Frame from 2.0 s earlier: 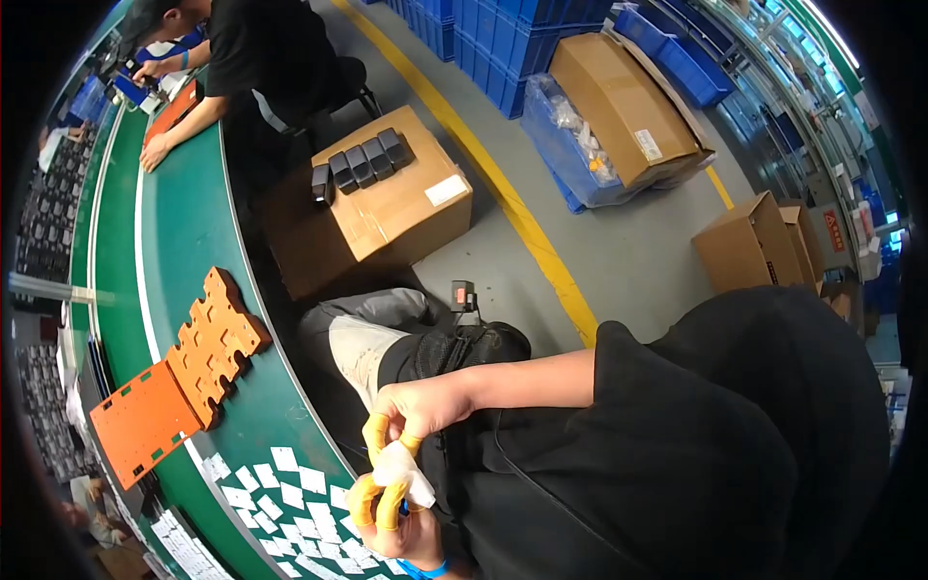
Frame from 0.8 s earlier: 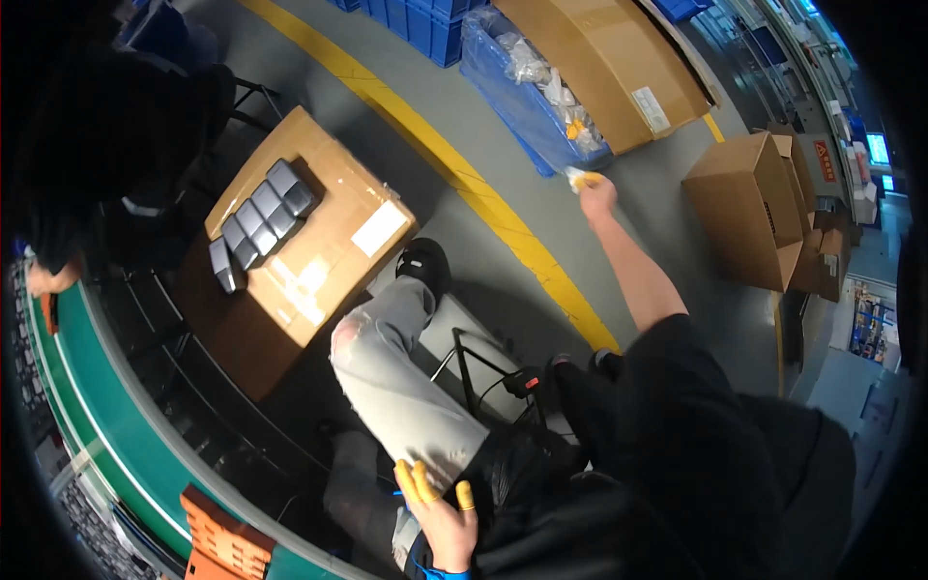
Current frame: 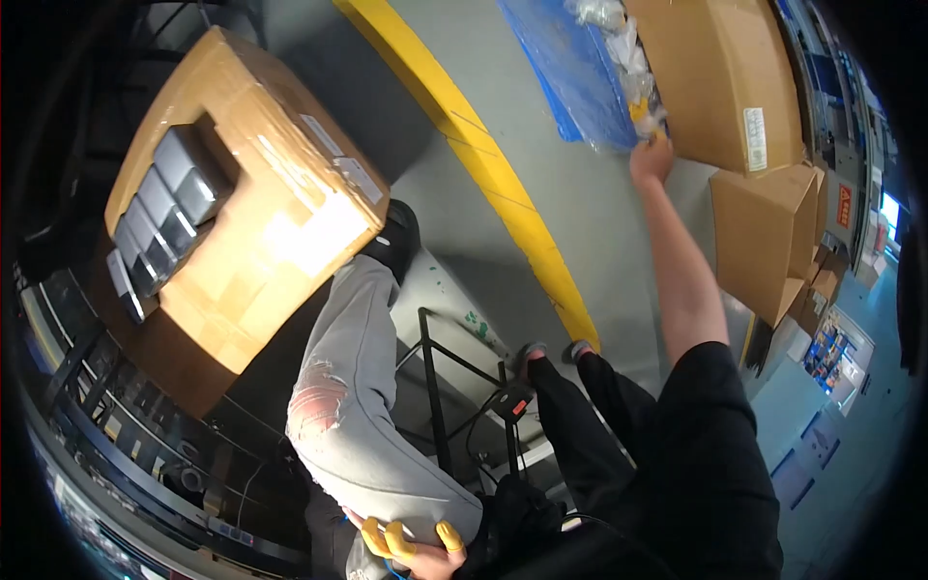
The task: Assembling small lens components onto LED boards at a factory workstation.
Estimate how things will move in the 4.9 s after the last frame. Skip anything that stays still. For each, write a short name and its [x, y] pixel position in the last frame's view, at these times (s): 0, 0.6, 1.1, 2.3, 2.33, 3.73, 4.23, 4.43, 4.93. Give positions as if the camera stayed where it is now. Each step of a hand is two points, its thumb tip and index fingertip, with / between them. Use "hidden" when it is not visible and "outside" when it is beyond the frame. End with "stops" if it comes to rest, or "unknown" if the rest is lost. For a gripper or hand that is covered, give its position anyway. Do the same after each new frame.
left hand: [442, 520]/[387, 516] [401, 517]/[358, 514] outside outside outside outside outside outside outside
right hand: [644, 138]/[652, 130] [454, 312]/[450, 296] [283, 540]/[259, 525] outside outside outside outside outside outside

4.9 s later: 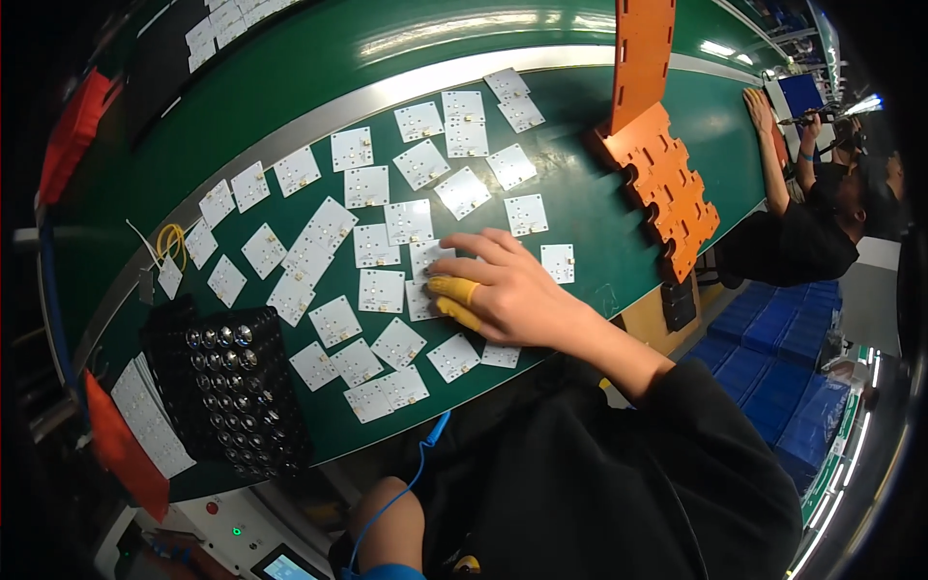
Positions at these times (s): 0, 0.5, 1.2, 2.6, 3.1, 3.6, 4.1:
orange hinged fixture: [641, 139] [641, 139] [652, 143] [564, 123] stops
white square LED board: hidden hidden hidden [424, 299] [398, 318] [371, 338] [436, 327]
small black round lens: hidden hidden hidden hidden hidden [410, 336] [457, 328]
left hand: outside outside/[371, 566] [475, 459]/[447, 413] [446, 337]/[429, 326] [440, 390]/[423, 384] [383, 367]/[355, 347] [443, 355]/[416, 326]
right hand: [459, 301]/[441, 282] [427, 290]/[420, 250] [683, 164]/[698, 149] [463, 297]/[454, 243] [279, 396]/[267, 367] [419, 353]/[402, 314] [465, 358]/[460, 309]

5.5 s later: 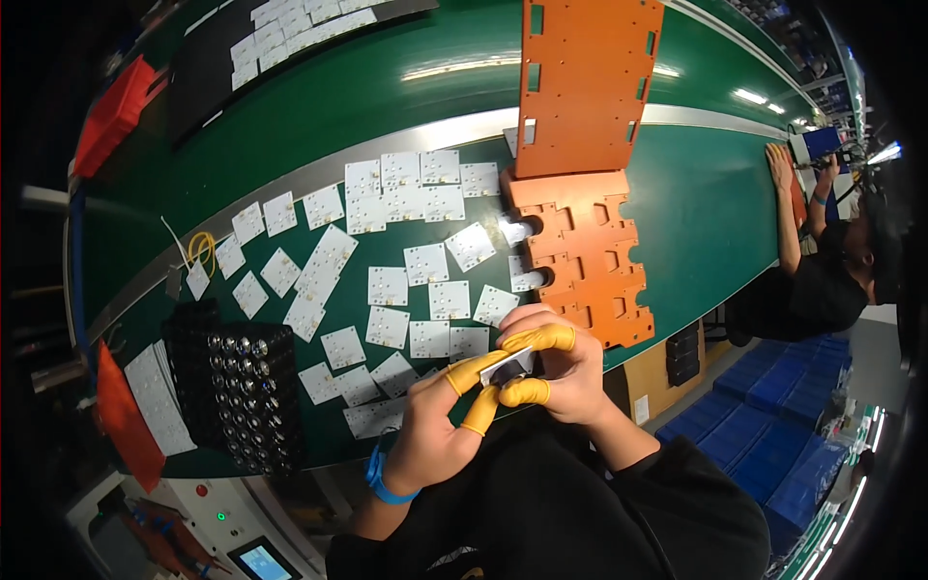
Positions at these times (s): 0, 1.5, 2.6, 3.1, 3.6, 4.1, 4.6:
white square LED board: [508, 364] [536, 216] [544, 224] stops
white square LED board: [470, 246] [470, 246] hidden [479, 317] [468, 331] [454, 349] [468, 350]
left hand: [492, 391]/[499, 357] [517, 249]/[530, 243] [521, 246]/[517, 231] [487, 316]/[475, 304] [445, 432]/[442, 409] [456, 364]/[446, 334] [461, 378]/[452, 341]
right hand: [504, 402]/[505, 347] [552, 260]/[545, 235] [325, 432]/[294, 409] [299, 374]/[284, 357] [282, 390]/[274, 378] [497, 389]/[499, 352] [484, 382]/[496, 345]

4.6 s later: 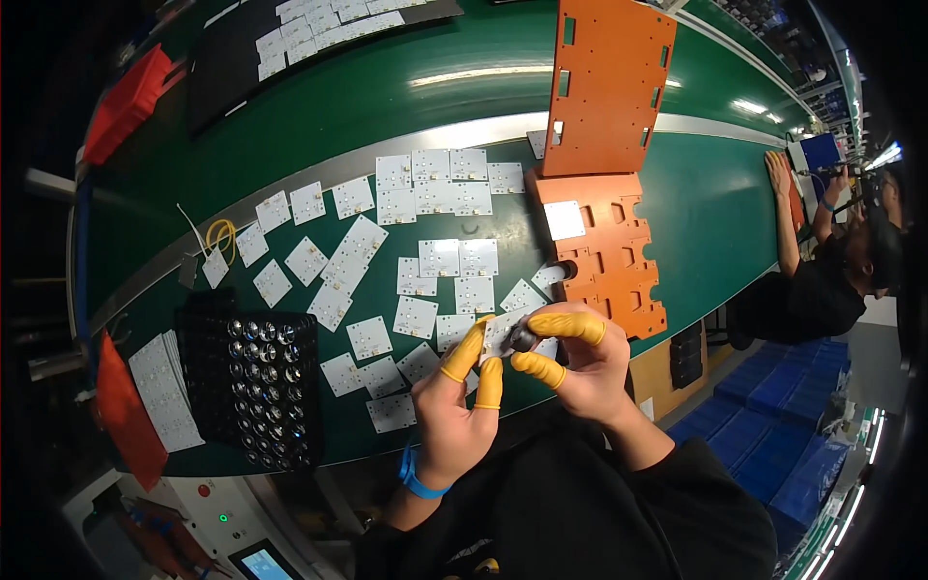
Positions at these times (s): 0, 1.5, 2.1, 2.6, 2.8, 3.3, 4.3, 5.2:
white square LED board: [500, 335] [570, 263] [567, 266] [572, 264] stops
white square LED board: [474, 294] [474, 294] hidden hidden hidden hidden hidden [487, 325]
left hand: [492, 364]/[484, 327] [560, 287]/[558, 286] [533, 274]/[524, 267] [511, 273]/[495, 263] [515, 282]/[488, 266] [516, 259]/[513, 258] [393, 402]/[366, 377] [489, 345]/[478, 313]
right hand: [518, 365]/[530, 328] [569, 307]/[580, 283] [577, 302]/[576, 277] [574, 300]/[574, 282] [572, 298]/[570, 280] [552, 308]/[549, 283] [346, 356]/[326, 332] [513, 347]/[517, 311]

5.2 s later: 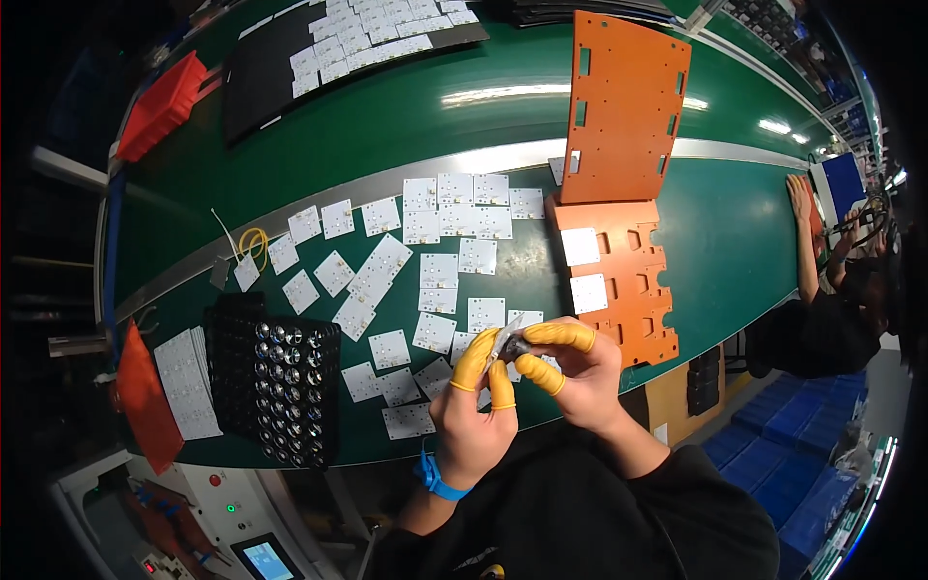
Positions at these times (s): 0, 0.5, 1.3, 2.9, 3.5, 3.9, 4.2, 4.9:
white square LED board: [497, 345] [564, 366] [590, 334] stops
white square LED board: hidden hidden hidden hidden [388, 413] [414, 367] [474, 364] [508, 365]
small black round lens: [515, 347] [563, 376] hidden hidden hidden hidden hidden hidden
small black round lens: hidden hidden hidden hidden hidden [434, 363] [489, 371] [516, 371]
left hand: [499, 365]/[489, 333] [536, 384]/[537, 359] [574, 359]/[573, 350] [496, 372]/[489, 372] [381, 421]/[371, 404] [412, 388]/[396, 363] [480, 390]/[456, 350] [498, 392]/[491, 366]
right hand: [521, 367]/[526, 334] [561, 389]/[561, 350] [582, 376]/[595, 345] [424, 412]/[404, 391] [309, 337]/[291, 323] [441, 373]/[426, 345] [495, 392]/[497, 358] [524, 373]/[513, 357]

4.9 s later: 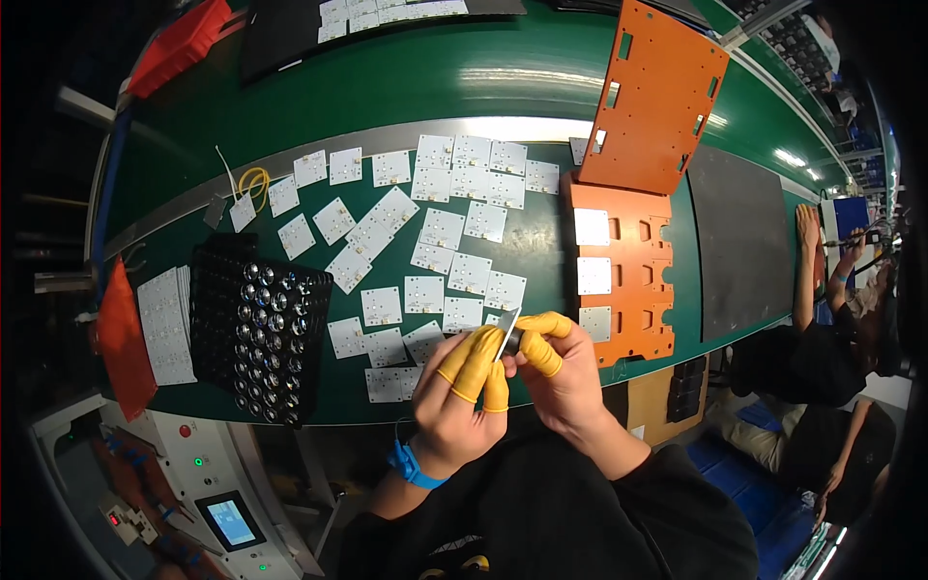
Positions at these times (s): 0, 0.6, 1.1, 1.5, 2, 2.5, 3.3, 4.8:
white square LED board: [508, 335] [524, 338] [667, 239] [653, 232] [655, 234] [582, 359] [585, 430] [670, 224]
small black round lens: [515, 342] hidden hidden hidden hidden [599, 353] [593, 421] hidden
left hand: [493, 363]/[490, 333] [520, 359]/[521, 344] [524, 394]/[522, 368] [524, 404]/[523, 372] [524, 409]/[525, 381] [582, 372]/[573, 326] [544, 436]/[554, 421] [531, 398]/[538, 375]
right hand: [523, 346]/[512, 328] [540, 358]/[527, 348] [678, 242]/[664, 242] [664, 236]/[652, 243] [668, 237]/[656, 242] [599, 363]/[595, 330] [631, 476]/[591, 404] [676, 226]/[666, 228]

